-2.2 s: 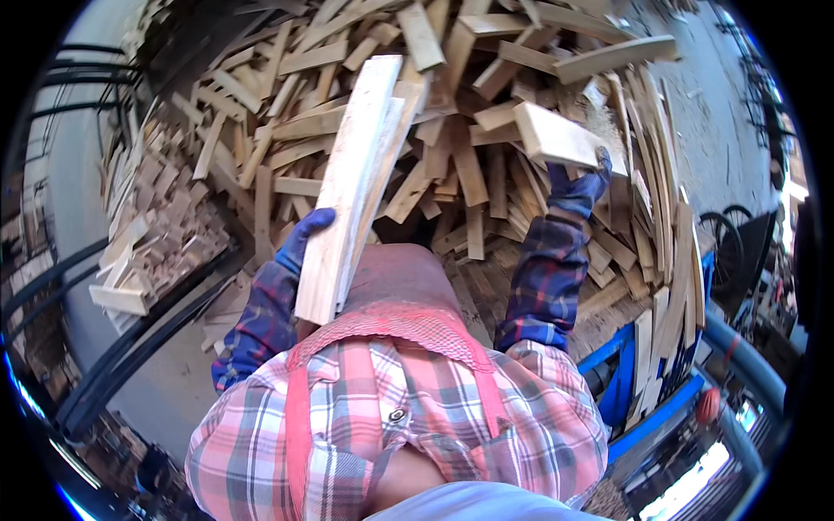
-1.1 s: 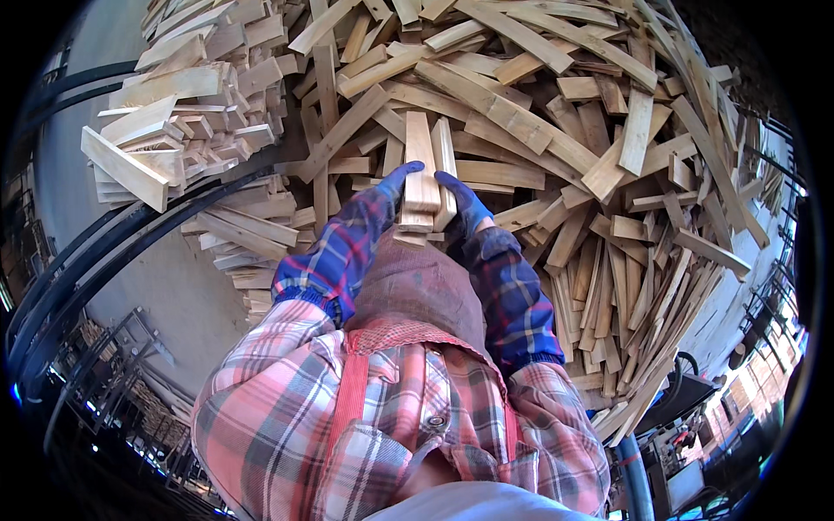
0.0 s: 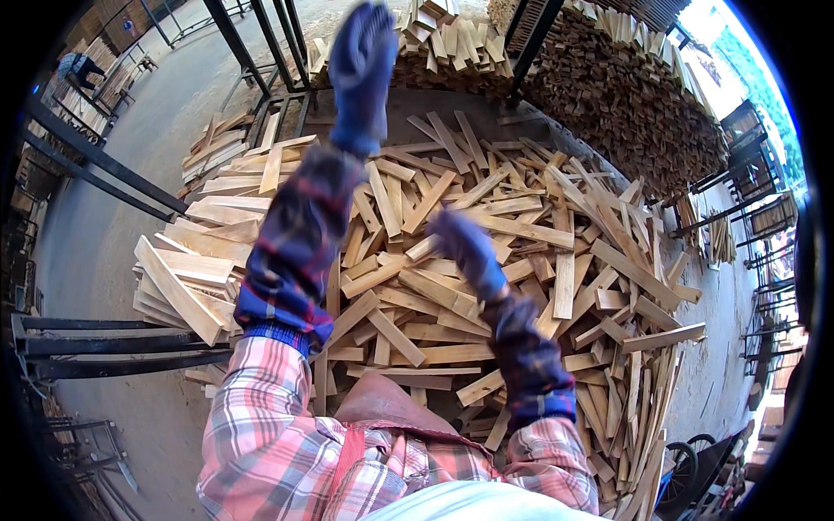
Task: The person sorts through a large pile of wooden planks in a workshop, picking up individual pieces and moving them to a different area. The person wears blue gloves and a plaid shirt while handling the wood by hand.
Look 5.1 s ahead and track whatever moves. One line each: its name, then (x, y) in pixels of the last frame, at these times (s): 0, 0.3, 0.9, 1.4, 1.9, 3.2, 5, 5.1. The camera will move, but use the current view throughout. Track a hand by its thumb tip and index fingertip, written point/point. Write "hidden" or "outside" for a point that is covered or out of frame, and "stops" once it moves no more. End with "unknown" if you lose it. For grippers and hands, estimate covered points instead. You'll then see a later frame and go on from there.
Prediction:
bark-edged plank: hidden hidden (632, 382) (632, 382) (615, 424) (503, 402) (550, 389) (550, 388)
left hand: (385, 34)/(377, 5) (384, 352)/(387, 350) (442, 315)/(437, 310) (447, 432)/(439, 425) (584, 437)/(577, 432) (483, 427)/(474, 420) (516, 425)/(504, 410) (517, 422)/(507, 411)
right hand: (462, 220)/(442, 215) (433, 403)/(427, 405) (538, 425)/(532, 420) (600, 436)/(619, 437) (577, 454)/(585, 463) (516, 445)/(514, 445) (601, 361)/(619, 363) (601, 360)/(620, 360)

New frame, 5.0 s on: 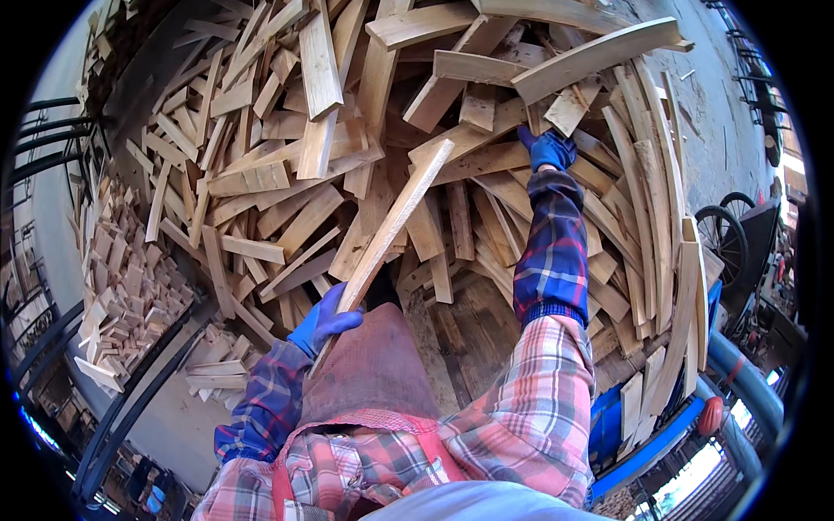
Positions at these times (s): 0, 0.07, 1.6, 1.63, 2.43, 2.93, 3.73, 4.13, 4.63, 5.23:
bark-edged plank: (387, 234) (389, 232) (270, 375) (265, 381) hidden hidden hidden hidden hidden hidden
tan wooden plank: (472, 134) (469, 134) (250, 390) (249, 392) hidden hidden hidden hidden hidden hidden
straight whitish plank: (319, 63) (319, 63) (319, 63) (319, 63) (319, 63) (321, 68) (234, 311) (272, 312) (257, 304) (280, 335)
dark bark-covered slat: hidden hidden hidden hidden hidden hidden (288, 66) (289, 86) hidden hidden
thin brown slat: hidden hidden hidden hidden hidden hidden (237, 75) (237, 75) (237, 75) (289, 59)
left hand: (359, 318)/(356, 291) (362, 311)/(362, 289) (253, 378)/(276, 375) (250, 383)/(272, 379) (260, 330)/(257, 318) (276, 284)/(275, 271) (267, 341)/(264, 328) (299, 333)/(299, 323) (285, 318)/(285, 307) (302, 342)/(310, 338)
right hand: (522, 130)/(561, 121) (524, 127)/(559, 116) (255, 384)/(268, 371) (257, 382)/(267, 367) (308, 182)/(336, 145) (339, 135)/(364, 81) (289, 90)/(290, 50) (339, 94)/(314, 58) (321, 58)/(311, 17) (449, 7)/outside

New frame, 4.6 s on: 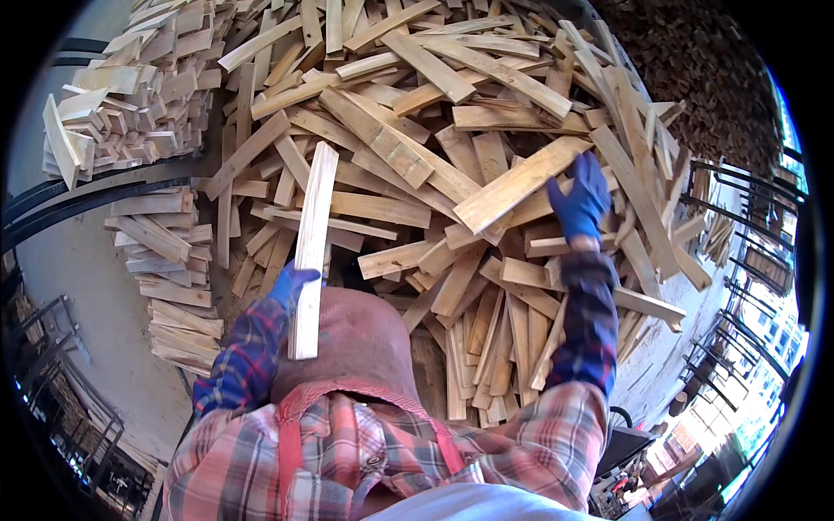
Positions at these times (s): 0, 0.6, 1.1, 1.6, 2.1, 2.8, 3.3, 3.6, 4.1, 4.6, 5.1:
straight whitish plank: (311, 247) (292, 281) (293, 259) (279, 291) (270, 291) (219, 248) (50, 144) (99, 84) (99, 84) (99, 84) hidden
thin brown slat: (519, 119) (561, 171) hidden hidden hidden hidden hidden hidden hidden hidden hidden
long brown plank: hidden (556, 91) (556, 91) (560, 99) (496, 183) hidden hidden hidden hidden hidden hidden
wide yellowish plank: (519, 184) (519, 184) (519, 184) (519, 184) (519, 184) (519, 184) (519, 184) (530, 188) (450, 219) (383, 186) (304, 199)
thick golden plank: hidden (520, 139) (520, 139) (520, 139) (520, 139) (520, 139) (520, 139) (520, 139) (520, 139) (537, 147) (301, 203)
left hand: (318, 275)/(317, 261) (298, 296)/(301, 295) (294, 296)/(291, 281) (285, 320)/(286, 315) (283, 297)/(291, 295) (214, 262)/(236, 248) (69, 161)/(80, 143) (282, 245)/(291, 246) (417, 266)/(407, 223) (329, 248)/(324, 206) (319, 224)/(331, 223)
right hand: (561, 183)/(587, 158) (630, 256)/(640, 256) (549, 139)/(580, 132) (549, 125)/(574, 124) (623, 287)/(607, 274) (208, 208)/(221, 193) (391, 260)/(395, 248) (493, 205)/(500, 210) (366, 297)/(370, 286) (477, 143)/(478, 151) (287, 299)/(309, 274)

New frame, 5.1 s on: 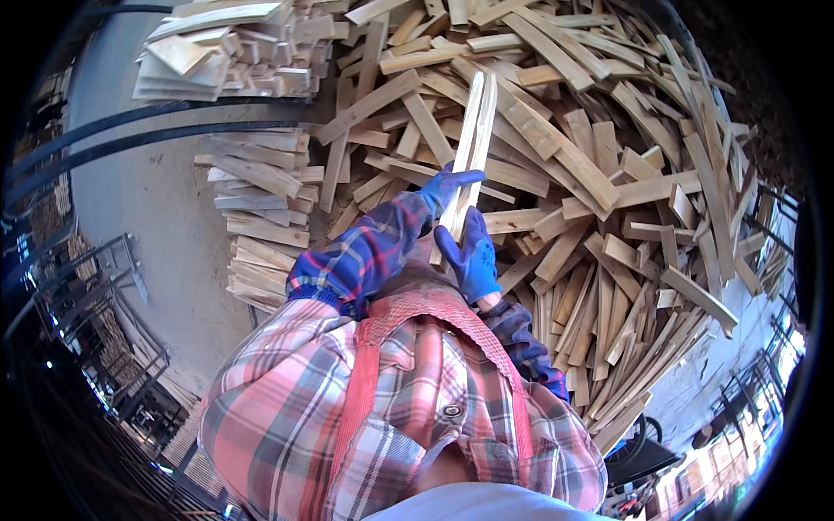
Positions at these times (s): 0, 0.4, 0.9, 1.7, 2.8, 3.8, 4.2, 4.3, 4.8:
wide yellowish plank: (463, 150) (306, 138) (202, 31) hidden hidden hidden hidden hidden hidden
thick golden plank: (480, 150) (314, 116) (209, 21) hidden hidden hidden hidden hidden hidden
rough tan plank: (515, 111) (515, 111) (515, 111) (510, 111) (516, 153) (467, 217) (455, 233) (456, 233) (456, 225)
broad knotty plank: (571, 163) (571, 163) (571, 163) (571, 163) (571, 163) (482, 225) (466, 235) (467, 233) (462, 227)
narrow pale slat: hidden hidden hidden hidden (615, 170) (615, 170) (590, 199) (592, 196) (548, 244)
left hand: (472, 174)/(474, 176) (313, 126)/(347, 123) (202, 57)/(194, 56) (449, 207)/(439, 200) (503, 188)/(496, 188) (475, 219)/(478, 232) (457, 240)/(460, 249) (457, 242)/(461, 249) (469, 229)/(473, 242)
right hand: (448, 233)/(467, 214) (409, 189)/(408, 176) (438, 208)/(442, 206) (533, 154)/(540, 129) (527, 220)/(539, 204) (576, 210)/(585, 211) (538, 217)/(562, 238) (542, 217)/(560, 234) (534, 286)/(526, 287)

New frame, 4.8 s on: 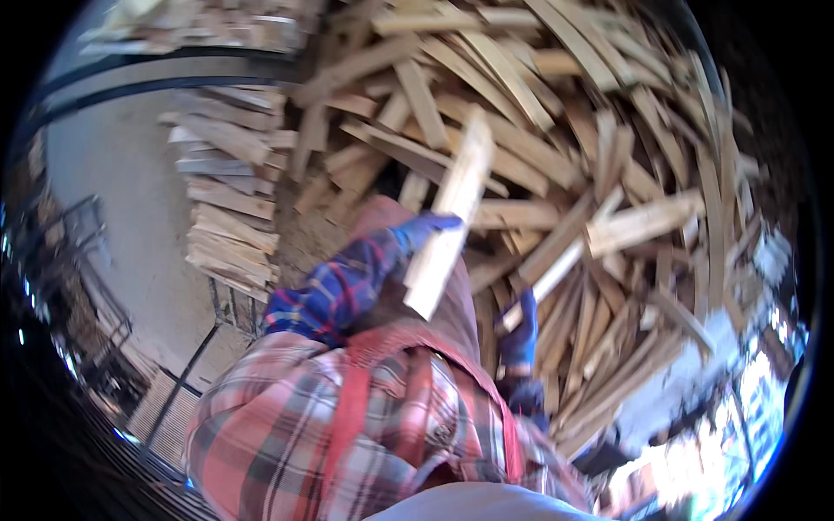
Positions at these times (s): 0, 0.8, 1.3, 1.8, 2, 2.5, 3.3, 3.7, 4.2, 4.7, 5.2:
rough tan plank: (450, 215) (343, 92) hidden hidden hidden hidden hidden hidden hidden hidden hidden
broad knotty plank: (456, 219) (342, 92) hidden hidden hidden hidden hidden hidden hidden hidden hidden
narrow pale slat: (563, 260) (278, 89) hidden hidden hidden hidden hidden hidden hidden hidden hidden
flat brownish plank: hidden hidden hidden (573, 257) (573, 257) (595, 259) (519, 206) (479, 185) (552, 158) (500, 236) (508, 245)
pale wooden slats: hidden hidden hidden hidden hidden hidden hidden (594, 148) (571, 173) (508, 238) (503, 261)
left hand: (464, 221)/(463, 236) (338, 108)/(373, 113) unknown
right hand: (527, 296)/(517, 295) (318, 188)/(348, 184) (102, 46)/(135, 4) (498, 248)/(490, 248) (534, 270)/(533, 277) (506, 242)/(526, 252) (586, 134)/(617, 135) (600, 121)/(624, 125) (538, 162)/(558, 128) (447, 280)/(485, 259) (472, 288)/(486, 273)

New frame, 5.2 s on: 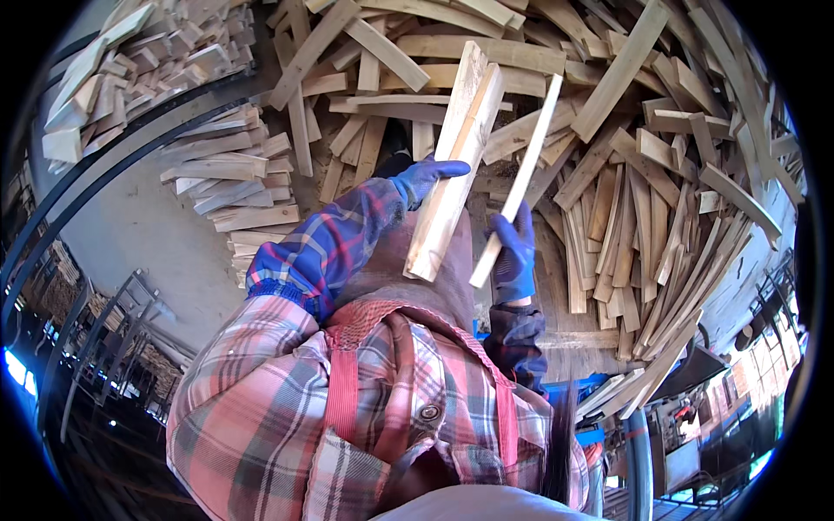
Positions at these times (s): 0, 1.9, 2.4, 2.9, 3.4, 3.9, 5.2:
long smooth plank: (620, 70) (615, 75) (581, 114) (576, 165) (543, 160) (554, 173) (558, 185)
flat cream plank: hidden hidden hidden (605, 179) (502, 156) (514, 164) (519, 169)
flat tan plank: (637, 160) (637, 160) (637, 160) (637, 160) (638, 161) (527, 171) (531, 167)
left hand: (464, 166)/(469, 169) (467, 140)/(460, 134) (537, 146)/(525, 121) (511, 170)/(507, 156) (484, 188)/(475, 162) (484, 173)/(477, 177) (509, 187)/(489, 164)
right hand: (497, 217)/(511, 195) (562, 106)/(599, 120) (592, 155)/(583, 150) (568, 189)/(559, 178) (632, 144)/(617, 138) (507, 204)/(490, 199) (481, 232)/(487, 217)

